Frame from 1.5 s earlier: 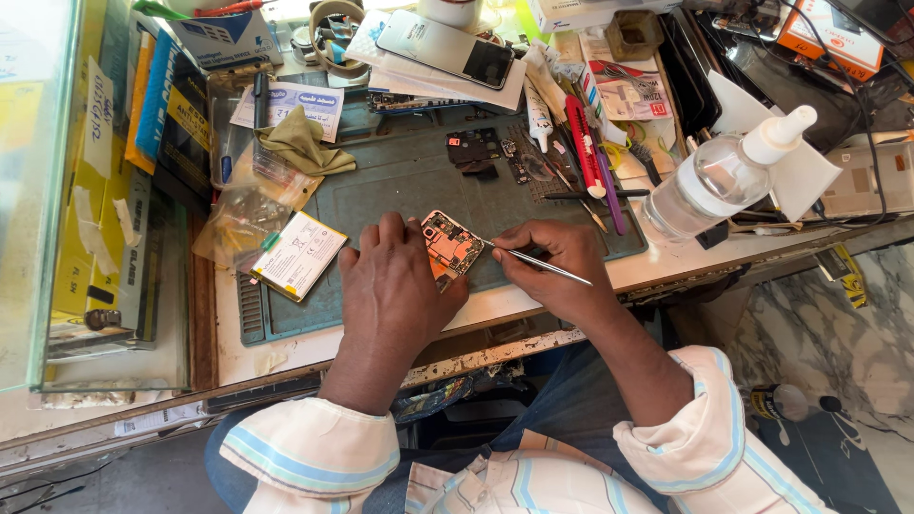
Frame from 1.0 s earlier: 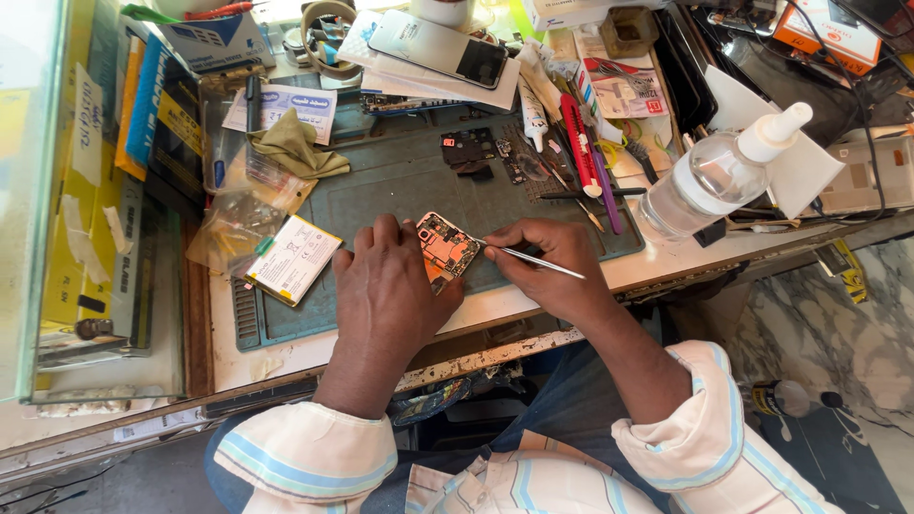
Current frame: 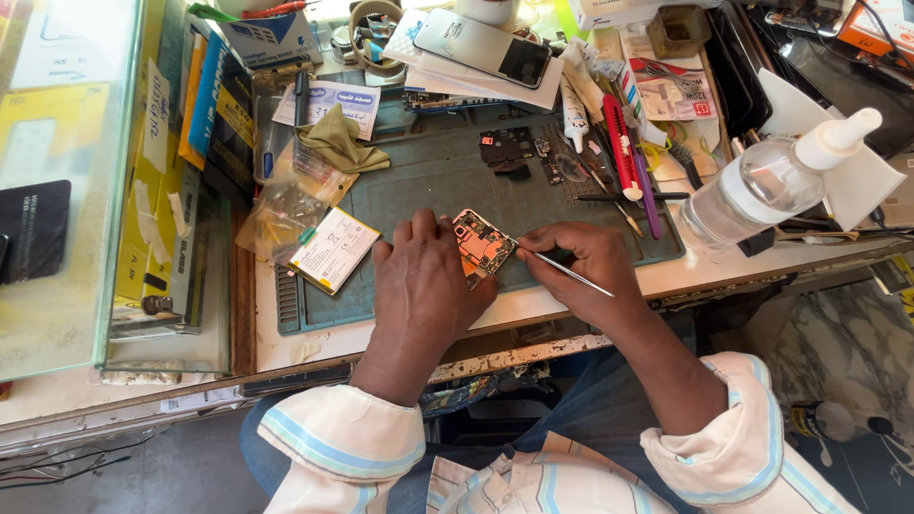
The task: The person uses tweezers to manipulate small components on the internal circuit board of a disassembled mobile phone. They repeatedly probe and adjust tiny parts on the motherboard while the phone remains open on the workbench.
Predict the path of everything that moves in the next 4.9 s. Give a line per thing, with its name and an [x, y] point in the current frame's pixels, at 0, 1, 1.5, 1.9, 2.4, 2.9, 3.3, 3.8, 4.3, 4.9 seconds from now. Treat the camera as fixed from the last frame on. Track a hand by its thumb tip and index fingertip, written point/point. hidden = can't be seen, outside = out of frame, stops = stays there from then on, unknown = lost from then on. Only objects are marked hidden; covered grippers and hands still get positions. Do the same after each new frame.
metal tweezers: [563, 268] [571, 261] [583, 271] [570, 267] [563, 273] [564, 273] [571, 268] [587, 261] [592, 247] [558, 248]
opened phone with exposed circuit board: [471, 260] [477, 277] [473, 283] [473, 282] [469, 282] [452, 283] [443, 279] [443, 279] [443, 279] [454, 273]
left hand: [488, 288]/[441, 235] [504, 236]/[509, 231] [499, 232]/[502, 230] [493, 226]/[494, 227] [476, 214]/[482, 211] [471, 189]/[467, 187] [448, 348]/[446, 346] [479, 447]/[487, 439] [481, 453]/[485, 442] [489, 295]/[426, 218]
right hand: [524, 255]/[524, 247] [526, 254]/[525, 241] [534, 249]/[530, 239] [532, 242]/[526, 242] [529, 252]/[521, 244] [528, 251]/[518, 245] [534, 247]/[525, 241] [549, 237]/[539, 227] [540, 230]/[528, 208] [518, 248]/[521, 238]

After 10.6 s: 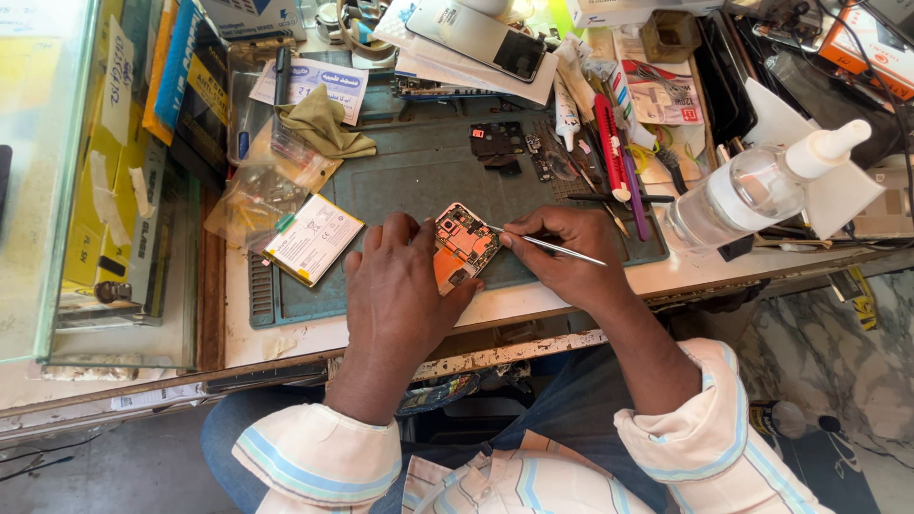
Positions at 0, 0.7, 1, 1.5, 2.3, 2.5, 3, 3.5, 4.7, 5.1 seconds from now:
metal tweezers: [550, 246] [549, 244] [549, 249] [546, 249] [541, 256] [546, 250] [522, 232] [567, 286] [553, 240] [556, 190]
opened phone with exposed circuit board: [450, 263] [450, 264] [449, 262] [449, 261] [449, 264] [448, 265] [444, 266] [450, 273] [458, 285] [456, 282]
left hand: [475, 287]/[430, 226] [475, 287]/[430, 228] [474, 286]/[430, 227] [475, 287]/[429, 227] [475, 289]/[429, 229] [473, 288]/[429, 227] [471, 290]/[428, 224] [488, 304]/[428, 208] [501, 359]/[447, 247] [496, 349]/[439, 241]
right hand: [507, 238]/[512, 237] [505, 239]/[512, 234] [506, 240]/[513, 237] [506, 241]/[512, 238] [503, 244]/[508, 234] [506, 242]/[511, 233] [494, 234]/[489, 216] [551, 285]/[544, 253] [589, 234]/[602, 223] [558, 241]/[559, 203]

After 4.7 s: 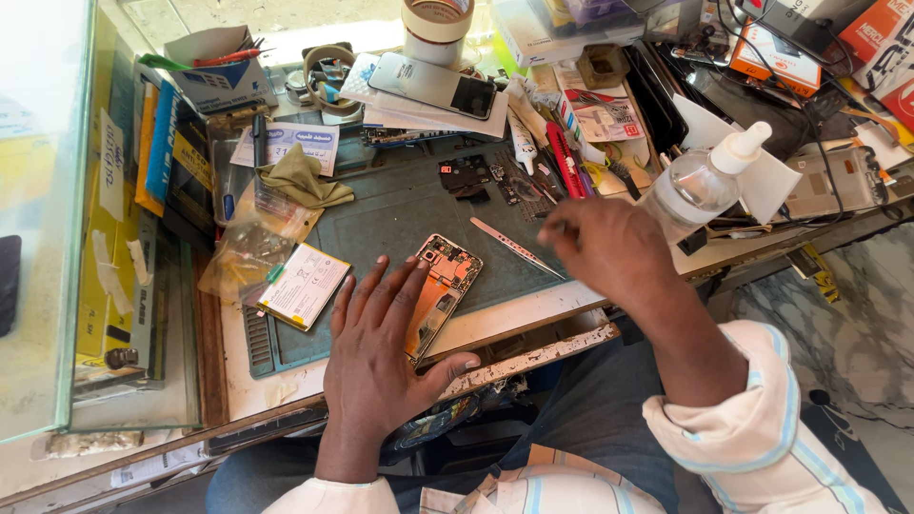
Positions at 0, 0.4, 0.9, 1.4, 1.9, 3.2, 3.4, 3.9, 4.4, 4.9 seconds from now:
metal tweezers: [514, 247] [509, 203] [529, 244] [527, 253] [527, 251] [524, 260] [520, 263] [522, 260] [519, 263] [517, 266]
left hand: [482, 358]/[418, 265] [476, 351]/[411, 261] [440, 322]/[402, 255] stops
right hand: [544, 237]/[554, 226] [519, 247]/[515, 214] [486, 253]/[492, 243] [485, 259]/[485, 251] [485, 258]/[486, 251] [482, 258]/[487, 252] stops

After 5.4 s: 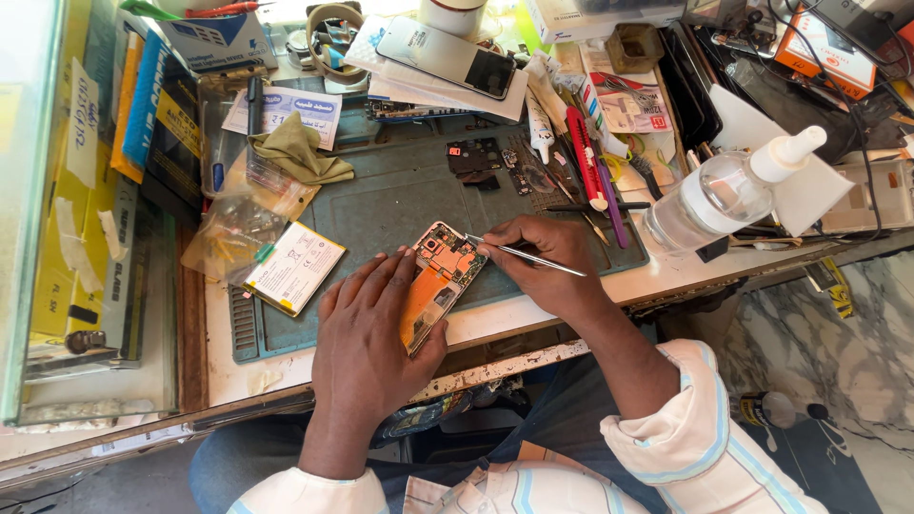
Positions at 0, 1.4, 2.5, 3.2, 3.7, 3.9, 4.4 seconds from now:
metal tweezers: [530, 257] [528, 269] [526, 276] [525, 273] [541, 251] [547, 242] [517, 241]
left hand: [436, 322]/[405, 249] [439, 204]/[433, 203] [405, 178]/[402, 185] [454, 290]/[463, 285] [491, 381]/[474, 371] [470, 333]/[414, 255] [449, 320]/[403, 247]
right hand: [484, 249]/[491, 245] [482, 248]/[485, 241] [482, 251]/[482, 244] [482, 251]/[486, 245] [499, 233]/[490, 212] [493, 227]/[480, 203] [475, 240]/[477, 234]

